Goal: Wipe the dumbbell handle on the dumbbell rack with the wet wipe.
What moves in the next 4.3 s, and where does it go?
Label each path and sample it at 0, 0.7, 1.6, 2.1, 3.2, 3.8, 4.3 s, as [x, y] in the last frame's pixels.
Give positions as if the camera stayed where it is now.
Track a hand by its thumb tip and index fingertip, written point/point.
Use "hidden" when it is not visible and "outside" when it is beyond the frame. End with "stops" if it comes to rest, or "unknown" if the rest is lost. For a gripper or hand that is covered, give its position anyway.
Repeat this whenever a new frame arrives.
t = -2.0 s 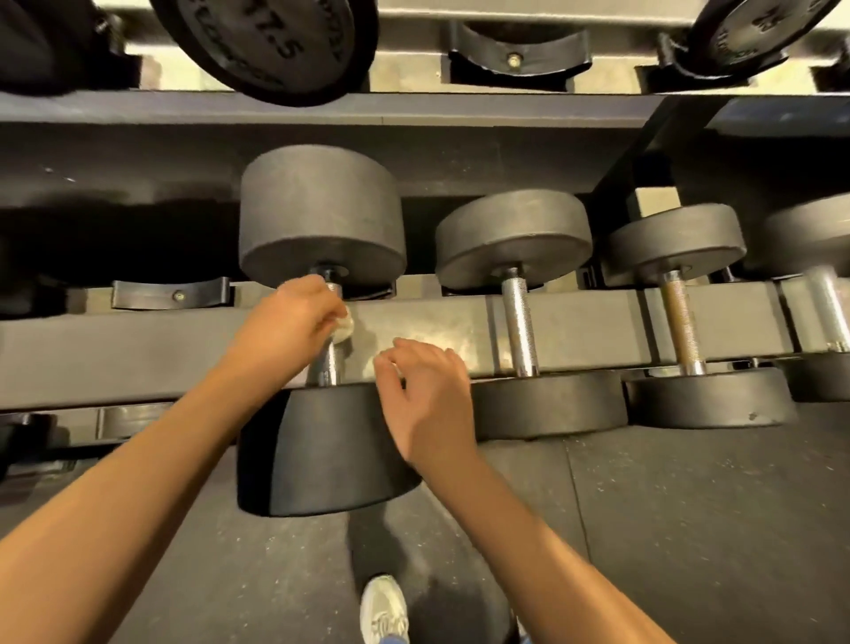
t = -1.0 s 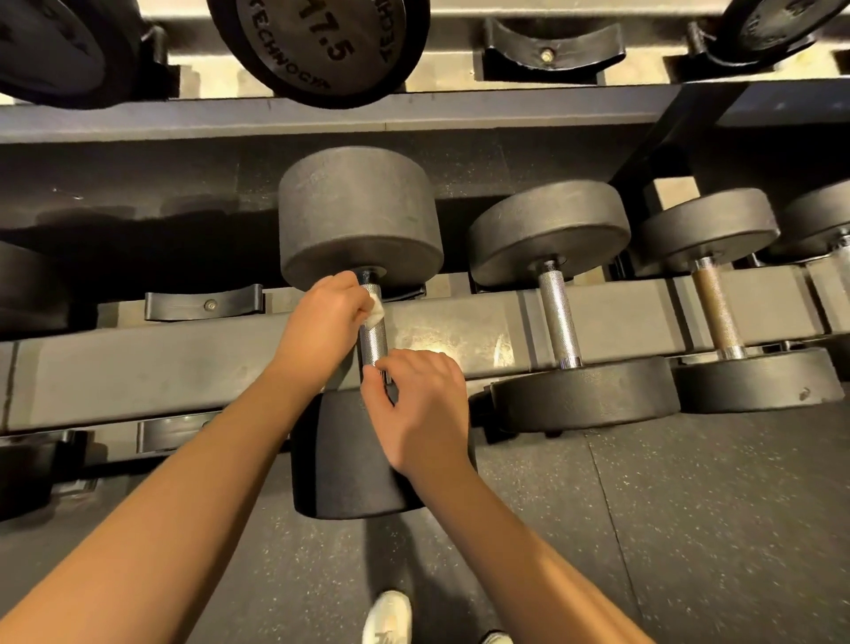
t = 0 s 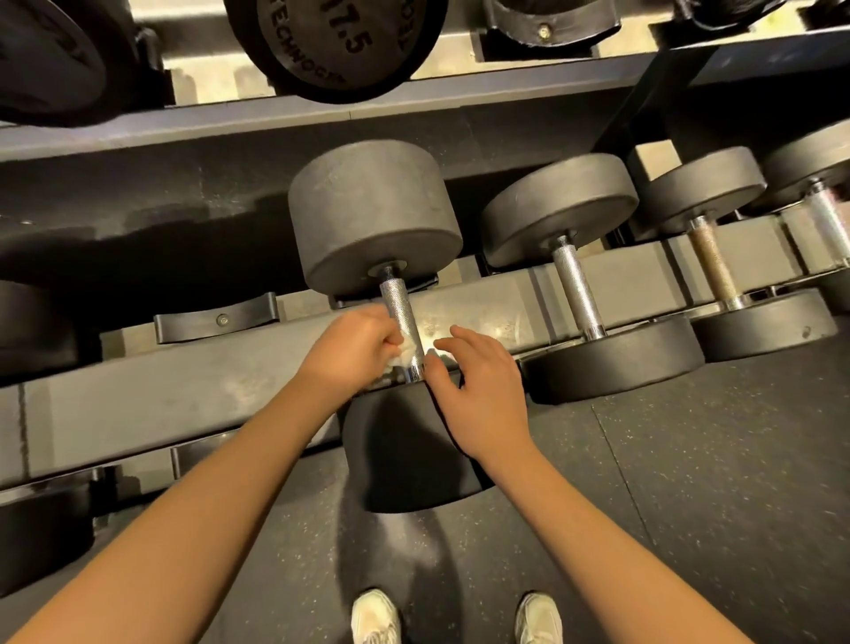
crumpled white wet wipe: [402, 352] [413, 324] [410, 337] [392, 322] [420, 320] [401, 315] [409, 317]
left hand: [392, 345]/[390, 344] [398, 325]/[412, 318] [396, 335]/[398, 331] [383, 319]/[381, 323] [406, 319]/[412, 312] [404, 321]/[399, 313] [368, 261]/[370, 224]
right hand: [428, 354]/[431, 342] [436, 353]/[431, 345] [436, 351]/[434, 341] [436, 353]/[434, 343] [437, 352]/[434, 349] [404, 330]/[403, 316] [418, 330]/[425, 332]

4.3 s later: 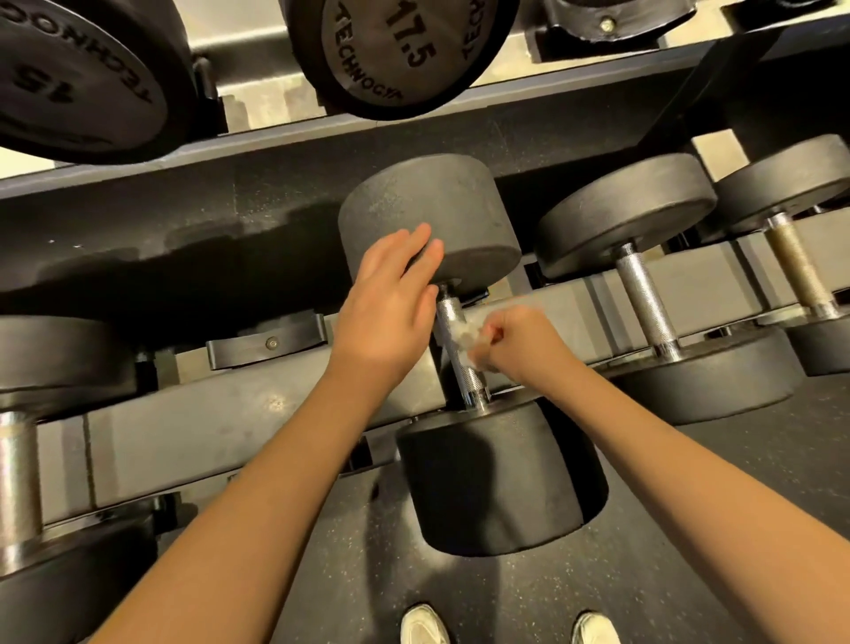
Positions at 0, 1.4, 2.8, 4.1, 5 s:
crumpled white wet wipe: [466, 337] outside outside outside outside
left hand: [429, 284]/[428, 244] outside outside outside outside
right hand: [475, 351]/[484, 354] outside outside outside outside

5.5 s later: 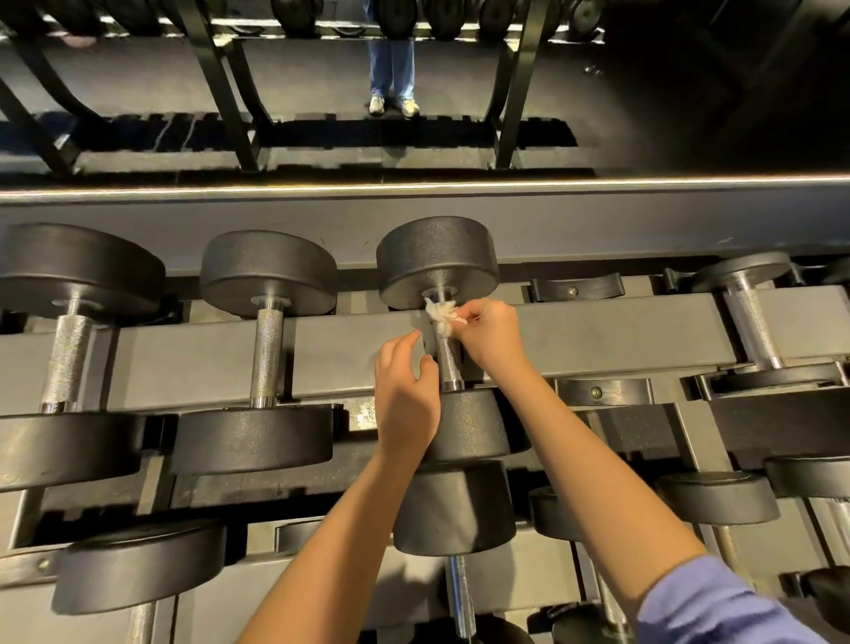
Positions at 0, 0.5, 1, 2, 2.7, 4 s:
crumpled white wet wipe: [442, 315] [446, 339] [432, 313] [439, 312] [450, 350] [236, 355]
left hand: [424, 352]/[418, 330] [449, 340]/[454, 322] [441, 312]/[444, 325] [439, 311]/[442, 305] [443, 343]/[448, 339] [238, 348]/[242, 354]
right hand: [454, 323]/[451, 323] [463, 334]/[448, 323] [474, 332]/[469, 331] [485, 333]/[479, 366] [497, 332]/[491, 370] [270, 366]/[267, 393]

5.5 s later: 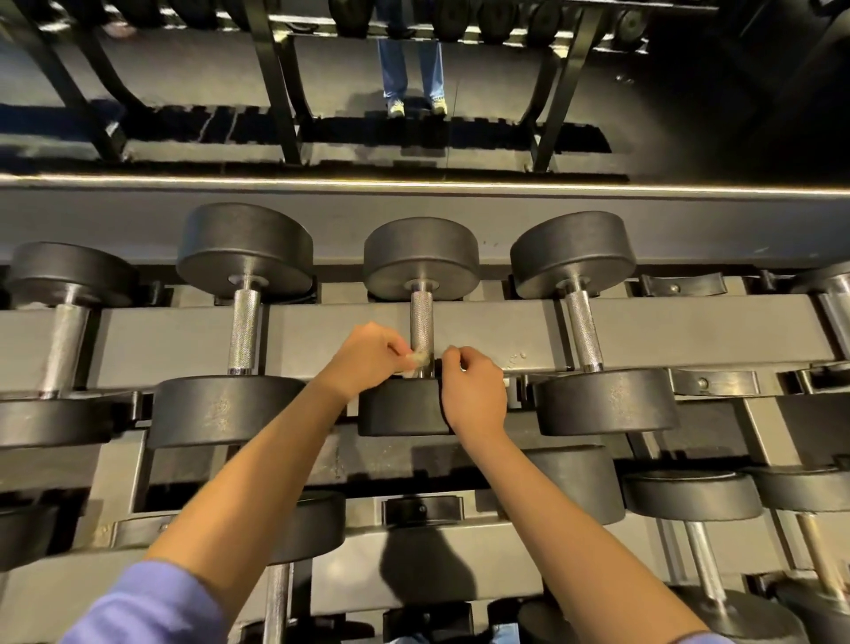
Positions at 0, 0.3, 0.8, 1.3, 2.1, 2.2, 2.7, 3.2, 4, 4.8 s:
crumpled white wet wipe: [417, 359] [419, 368] [429, 329] [428, 295] [420, 302] [420, 323] [429, 314] [428, 361] [379, 325] [242, 310]
left hand: [422, 357]/[412, 364] [423, 369]/[416, 371] [428, 334]/[426, 327] [393, 275]/[392, 237] [393, 272]/[392, 236] [393, 273]/[392, 238] [392, 276]/[391, 236] [392, 274]/[391, 237] [265, 341]/[260, 315] [195, 328]/[195, 316]
right hand: [455, 349]/[446, 377] [456, 350]/[446, 377] [434, 333]/[425, 330] [431, 300]/[430, 307] [429, 302]/[428, 306] [435, 323]/[435, 330] [437, 320]/[436, 330] [429, 358]/[433, 360] [386, 322]/[384, 319] [242, 316]/[243, 318]

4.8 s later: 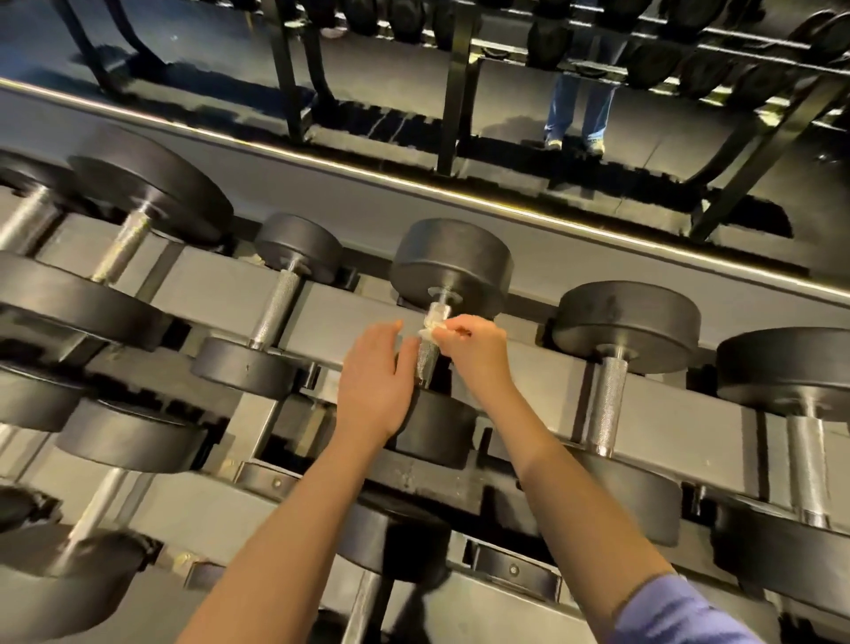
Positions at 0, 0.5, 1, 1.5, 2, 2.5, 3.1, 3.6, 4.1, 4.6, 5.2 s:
crumpled white wet wipe: [436, 323] [441, 313] [431, 340] [428, 378] [428, 329] [433, 297] [420, 327] [435, 314] [424, 339] [414, 372] [326, 352]
left hand: [411, 335]/[403, 319] [402, 335]/[395, 320] [395, 331]/[388, 318] [384, 331]/[381, 318] [393, 336]/[397, 332] [392, 336]/[395, 321] [415, 328]/[427, 317] [422, 316]/[423, 319] [412, 337]/[417, 342] [406, 373]/[408, 369] [320, 350]/[316, 355]
right hand: [434, 329]/[433, 330] [448, 320]/[441, 326] [431, 338]/[431, 336] [419, 373]/[417, 366] [438, 330]/[435, 325] [442, 301]/[442, 300] [434, 330]/[427, 314] [437, 350]/[423, 363] [443, 354]/[426, 377] [448, 355]/[441, 364] [408, 358]/[406, 361]

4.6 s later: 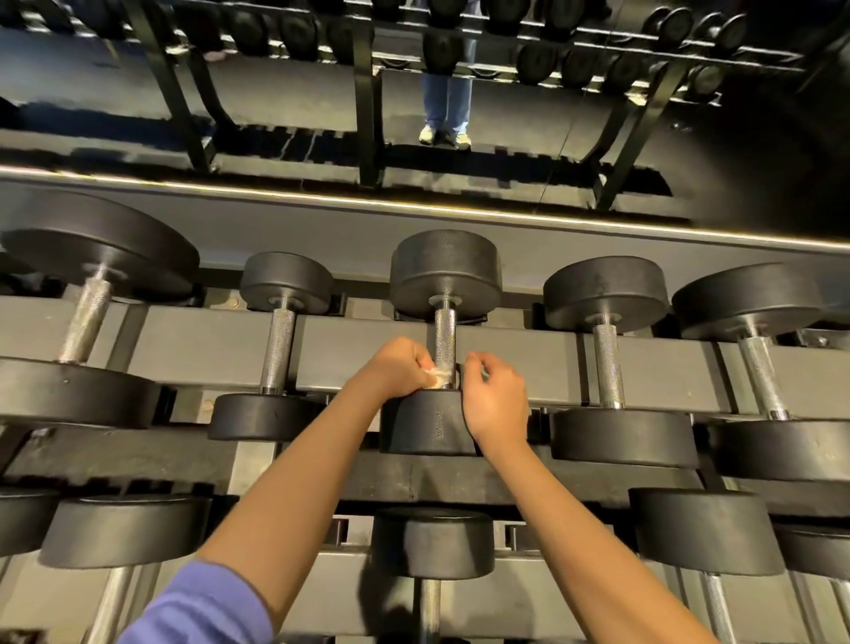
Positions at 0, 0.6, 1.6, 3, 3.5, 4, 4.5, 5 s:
crumpled white wet wipe: [438, 378] [355, 379] [265, 350] [278, 340] [272, 373] [279, 322] [286, 310] [284, 312]
left hand: [431, 382]/[433, 377] [348, 379]/[345, 385] [260, 351]/[260, 359] [265, 336]/[274, 334] [264, 371]/[275, 366] [245, 345]/[262, 351] [240, 345]/[254, 352] [237, 345]/[253, 339]
right hand: [473, 355]/[464, 365] [439, 366]/[433, 370] [287, 375]/[276, 389] [283, 381]/[276, 391] [277, 376]/[279, 381] [283, 322]/[281, 335] [288, 301]/[288, 309] [289, 304]/[290, 308]

